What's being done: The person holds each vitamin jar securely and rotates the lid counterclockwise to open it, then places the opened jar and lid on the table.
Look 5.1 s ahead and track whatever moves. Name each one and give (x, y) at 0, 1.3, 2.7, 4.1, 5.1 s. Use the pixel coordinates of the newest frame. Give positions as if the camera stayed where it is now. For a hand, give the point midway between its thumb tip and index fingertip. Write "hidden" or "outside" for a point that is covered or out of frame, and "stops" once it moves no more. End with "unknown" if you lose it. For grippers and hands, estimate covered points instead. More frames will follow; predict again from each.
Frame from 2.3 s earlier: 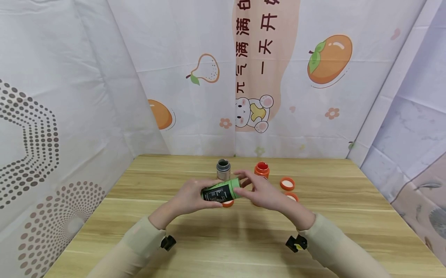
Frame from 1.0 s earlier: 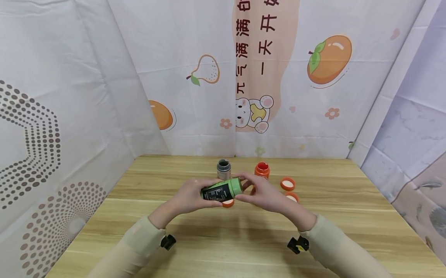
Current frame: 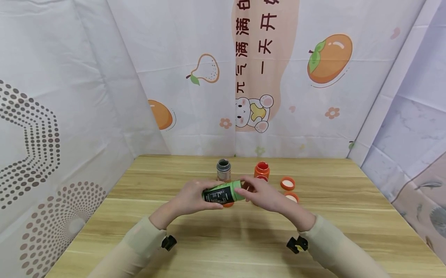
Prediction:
green jar with black label: (220, 194) (219, 193) (218, 192) (207, 191) (197, 186)
green jar lid: (238, 190) (238, 189) (241, 186) (242, 189) (230, 201)
left hand: (223, 198) (222, 198) (221, 197) (208, 195) (198, 189)
right hand: (233, 190) (233, 186) (237, 190) (237, 193) (225, 205)

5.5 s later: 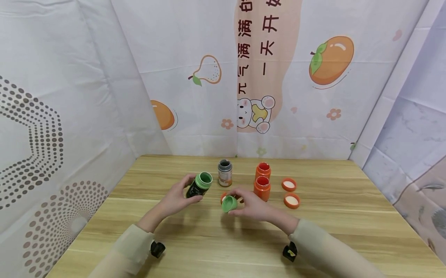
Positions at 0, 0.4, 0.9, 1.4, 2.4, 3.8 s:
green jar with black label: (199, 186) (200, 189) (200, 189) (200, 189) (200, 192) (202, 202)
green jar lid: (229, 204) (228, 209) (227, 215) (229, 219) stops
left hand: (200, 189) (200, 191) (200, 192) (200, 192) (201, 194) (203, 203)
right hand: (224, 208) (225, 213) (225, 217) (227, 221) (229, 220) (241, 206)

